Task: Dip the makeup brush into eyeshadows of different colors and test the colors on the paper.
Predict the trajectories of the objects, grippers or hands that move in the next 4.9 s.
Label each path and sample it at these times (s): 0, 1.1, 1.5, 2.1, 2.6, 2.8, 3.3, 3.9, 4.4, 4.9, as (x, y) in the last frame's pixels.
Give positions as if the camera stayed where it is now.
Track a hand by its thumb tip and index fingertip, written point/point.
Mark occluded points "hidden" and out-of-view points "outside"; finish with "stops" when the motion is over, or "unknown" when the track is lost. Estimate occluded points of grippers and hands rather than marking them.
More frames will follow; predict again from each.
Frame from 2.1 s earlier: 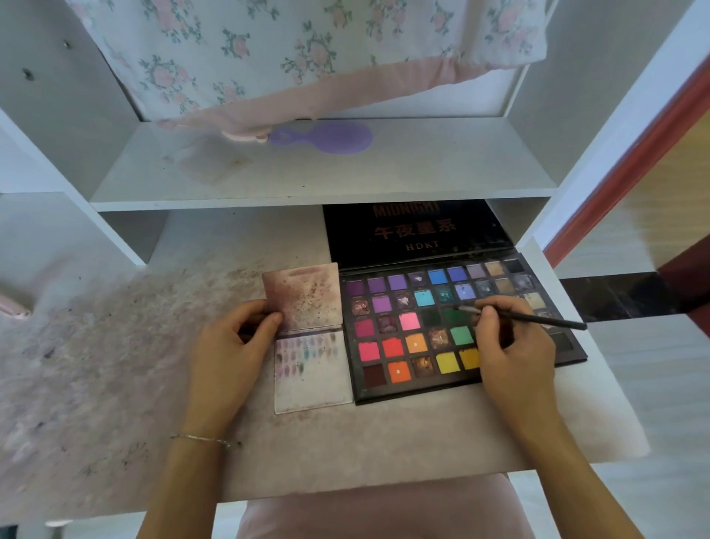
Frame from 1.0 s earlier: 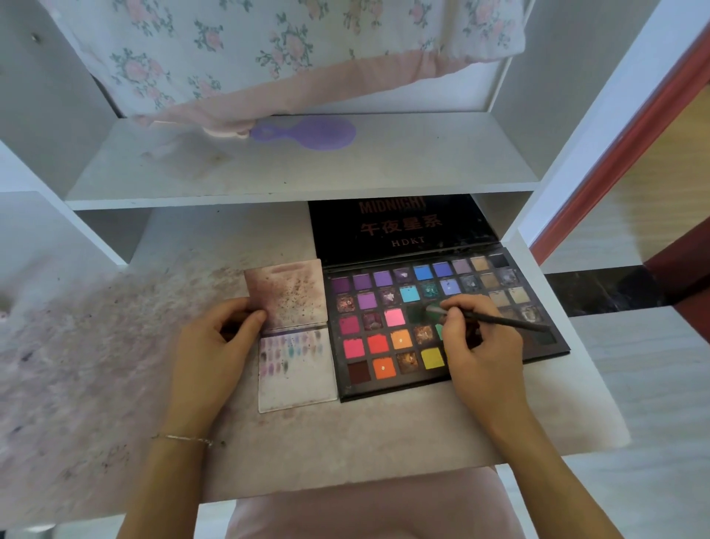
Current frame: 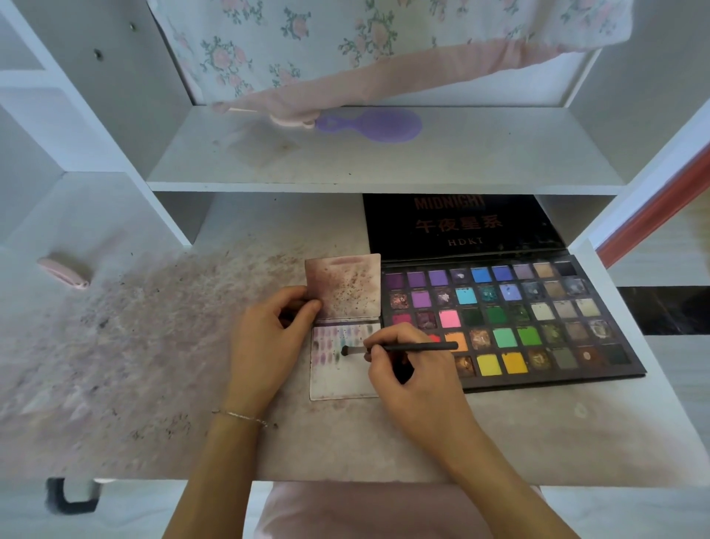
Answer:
black-handled makeup brush: (399, 347) (395, 350) (426, 343) (599, 328) (592, 328) (588, 326) (586, 335) (408, 339) (401, 340) (400, 342)
right hand: (367, 347)/(360, 345) (365, 353)/(356, 350) (393, 335)/(379, 328) (558, 314)/(555, 315) (550, 316)/(544, 319) (549, 316)/(543, 316) (535, 321)/(535, 324) (373, 342)/(375, 349) (369, 345)/(367, 347) (371, 347)/(366, 348)

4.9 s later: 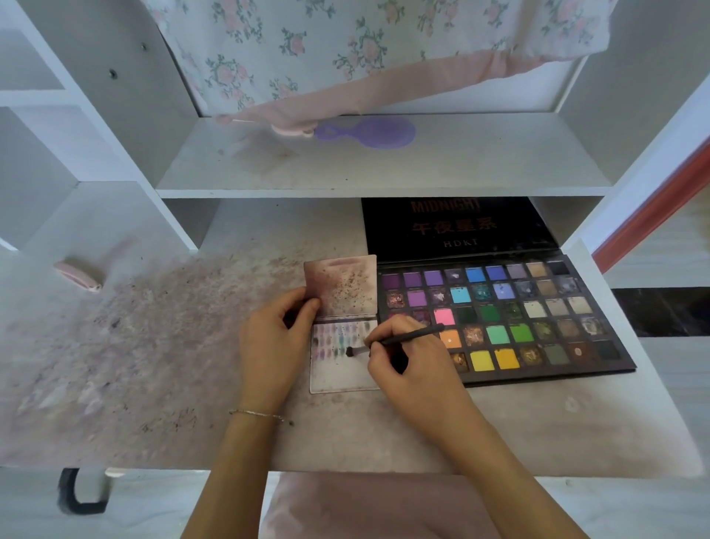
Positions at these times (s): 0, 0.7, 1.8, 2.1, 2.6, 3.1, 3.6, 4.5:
black-handled makeup brush: (395, 339) (394, 337) (593, 338) (589, 333) (588, 335) (582, 339) (430, 350) (401, 354)
right hand: (367, 344)/(363, 344) (365, 343)/(363, 342) (555, 315)/(554, 305) (557, 315)/(555, 306) (554, 319)/(548, 314) (540, 321)/(539, 316) (395, 345)/(391, 346) (374, 352)/(368, 350)

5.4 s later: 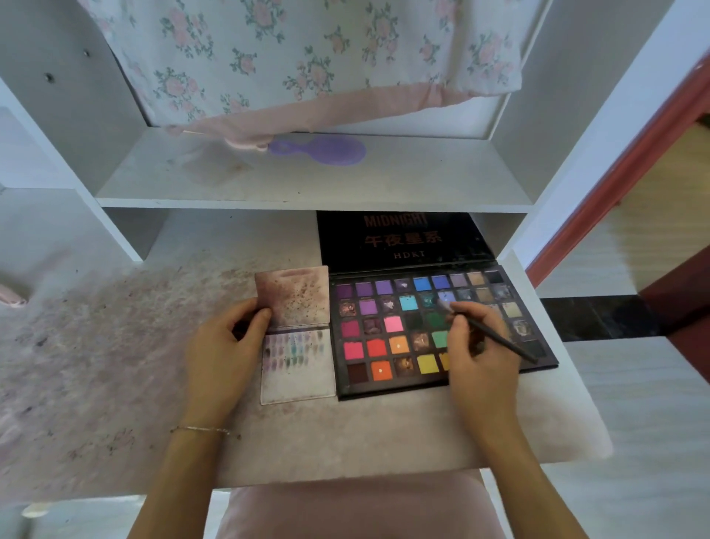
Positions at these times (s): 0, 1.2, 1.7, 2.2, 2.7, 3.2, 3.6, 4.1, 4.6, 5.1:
black-handled makeup brush: (486, 331) (536, 330) (458, 344) (362, 351) (357, 355) (358, 356) (357, 354) (364, 354) (493, 344) (568, 331)
right hand: (455, 317)/(448, 308) (509, 319)/(505, 313) (423, 335)/(417, 332) (332, 351)/(327, 346) (329, 359)/(324, 355) (329, 359)/(325, 354) (330, 356)/(326, 353) (336, 354)/(328, 352) (453, 329)/(451, 320) (540, 319)/(539, 312)

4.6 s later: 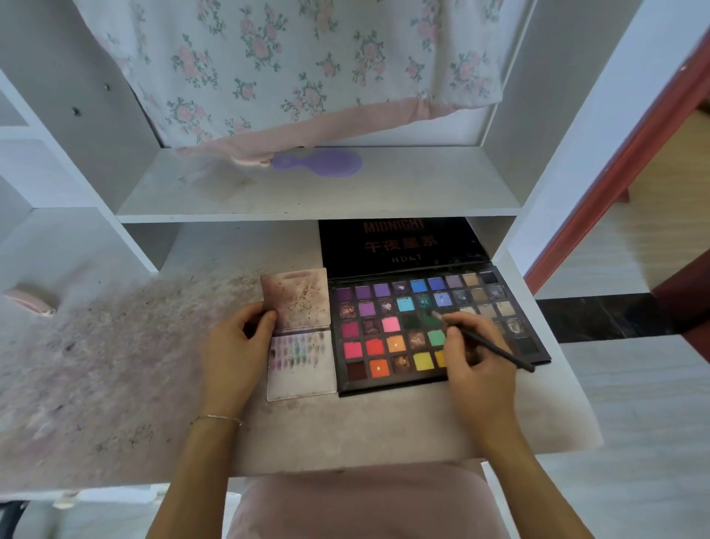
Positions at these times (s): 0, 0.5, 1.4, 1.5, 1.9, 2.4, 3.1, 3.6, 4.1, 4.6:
black-handled makeup brush: (481, 340) (557, 327) (553, 325) (542, 328) (449, 339) (372, 347) (364, 352) (363, 352) (428, 341) (403, 328)
right hand: (446, 327)/(441, 318) (531, 316)/(528, 309) (521, 315)/(519, 309) (509, 318)/(507, 310) (414, 335)/(408, 330) (342, 351)/(338, 350) (336, 356)/(334, 357) (337, 356)/(333, 356) (392, 334)/(386, 334) (376, 323)/(364, 313)

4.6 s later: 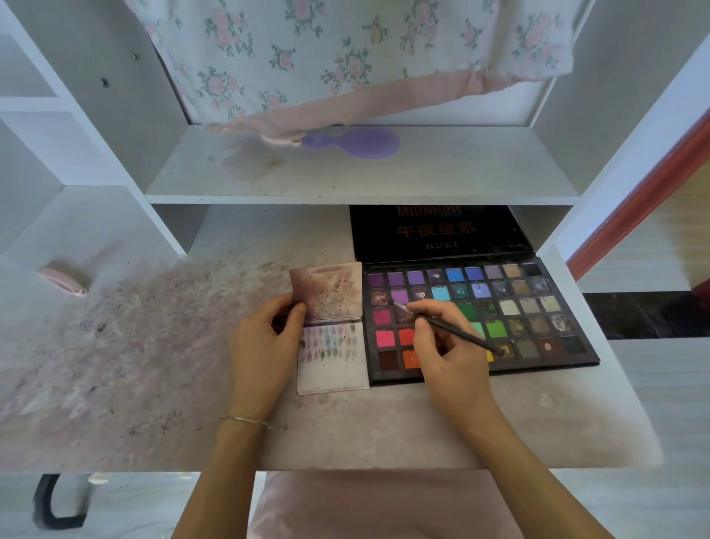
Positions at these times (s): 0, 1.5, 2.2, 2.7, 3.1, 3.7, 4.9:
black-handled makeup brush: (445, 326) (439, 343) (356, 352) (350, 356) (350, 358) (348, 357) (463, 327)
right hand: (415, 318)/(404, 307) (403, 340)/(397, 343) (330, 356)/(325, 357) (324, 359)/(325, 363) (324, 363)/(325, 366) (322, 361)/(324, 364) (428, 330)/(421, 331)

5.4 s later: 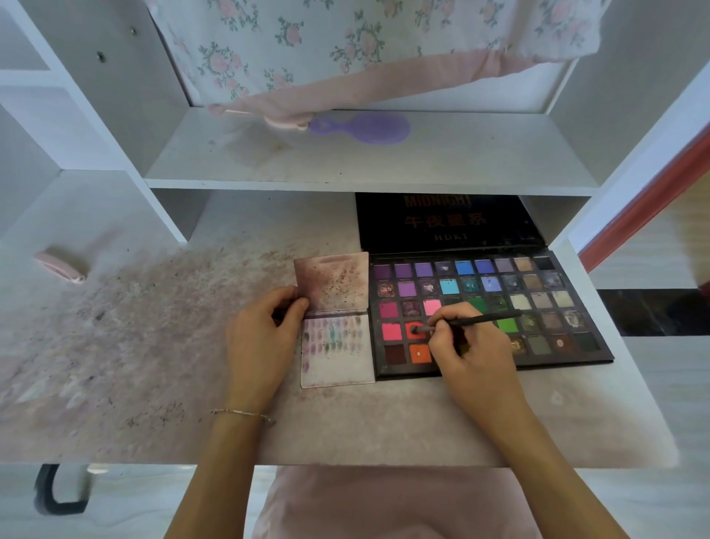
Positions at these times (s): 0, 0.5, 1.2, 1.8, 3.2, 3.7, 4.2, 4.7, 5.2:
black-handled makeup brush: (466, 321) (479, 321) (366, 343) (363, 348) (481, 327) (510, 317) (497, 312) stops
right hand: (434, 324)/(428, 329) (441, 322)/(433, 324) (337, 352)/(338, 352) (335, 355)/(333, 355) (441, 317)/(434, 312) (474, 314)/(464, 321) (462, 309)/(456, 324) stops

